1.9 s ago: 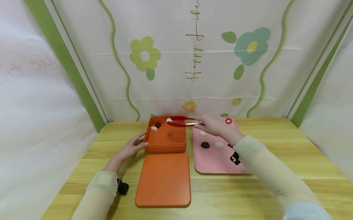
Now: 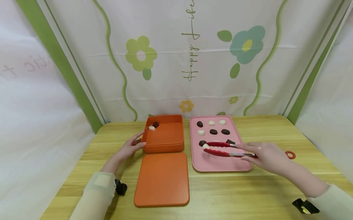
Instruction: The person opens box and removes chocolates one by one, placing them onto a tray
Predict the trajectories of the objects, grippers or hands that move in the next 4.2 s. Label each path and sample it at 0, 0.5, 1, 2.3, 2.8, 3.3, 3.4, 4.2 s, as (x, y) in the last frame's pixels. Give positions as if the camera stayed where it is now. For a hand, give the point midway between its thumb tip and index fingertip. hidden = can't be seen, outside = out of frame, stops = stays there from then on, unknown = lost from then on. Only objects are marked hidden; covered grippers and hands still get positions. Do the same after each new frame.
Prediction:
red and steel tongs: (238, 152) (237, 158) (235, 159) (212, 136) (192, 131) (178, 129) (175, 129) (171, 129)
white teardrop chocolate: (206, 147) (206, 155) stops
right hand: (240, 154) (238, 160) (236, 161) (213, 137) (193, 131) (177, 129) (175, 129) (170, 128)

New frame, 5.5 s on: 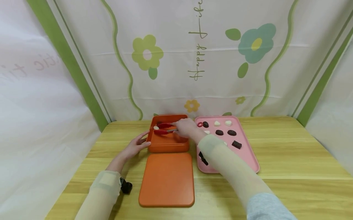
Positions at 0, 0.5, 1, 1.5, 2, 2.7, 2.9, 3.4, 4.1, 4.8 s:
red and steel tongs: (174, 130) (174, 129) (174, 129) (175, 128) (186, 127) (210, 131) (219, 135) (238, 143) (259, 158) (262, 165)
white oval chocolate: (156, 128) (156, 128) (156, 128) (156, 126) (162, 125) (181, 126) (188, 129) (204, 134) (224, 148) (226, 156)
right hand: (172, 129) (172, 129) (172, 129) (175, 128) (185, 127) (211, 131) (221, 136) (240, 146) (260, 160) (265, 167)

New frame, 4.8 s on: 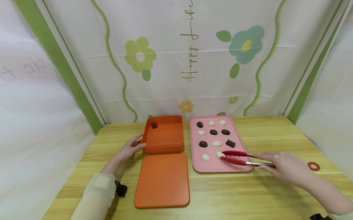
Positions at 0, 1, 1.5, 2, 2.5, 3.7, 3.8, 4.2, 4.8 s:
red and steel tongs: (255, 162) (236, 146) (210, 134) (193, 128) (183, 127) (172, 127) (172, 127) (171, 127) (169, 128)
right hand: (257, 165) (238, 146) (211, 134) (193, 127) (183, 126) (171, 126) (171, 126) (169, 127) (168, 128)

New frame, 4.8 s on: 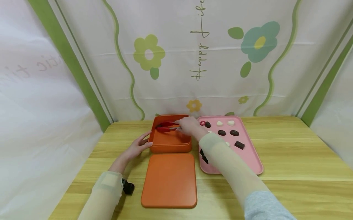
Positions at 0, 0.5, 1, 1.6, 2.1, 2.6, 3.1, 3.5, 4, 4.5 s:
red and steel tongs: (176, 128) (179, 126) (185, 125) (198, 123) (217, 129) (241, 138) (266, 149) (281, 156) (284, 165) (283, 167)
dark square chocolate: (158, 126) (160, 125) (164, 123) (173, 121) (188, 124) (206, 130) (227, 140) (240, 145) (244, 155) (244, 157)
right hand: (175, 127) (178, 126) (184, 124) (197, 124) (219, 130) (242, 139) (267, 152) (283, 160) (287, 167) (287, 169)

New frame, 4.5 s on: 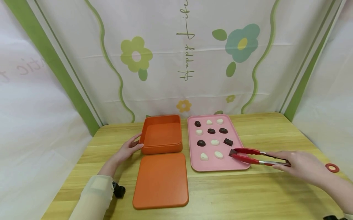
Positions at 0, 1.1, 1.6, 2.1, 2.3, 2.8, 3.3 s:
red and steel tongs: (268, 160) (260, 138) (263, 137) (263, 139) (263, 140) (261, 142) hidden
right hand: (272, 162) (262, 139) (260, 133) (259, 134) stops

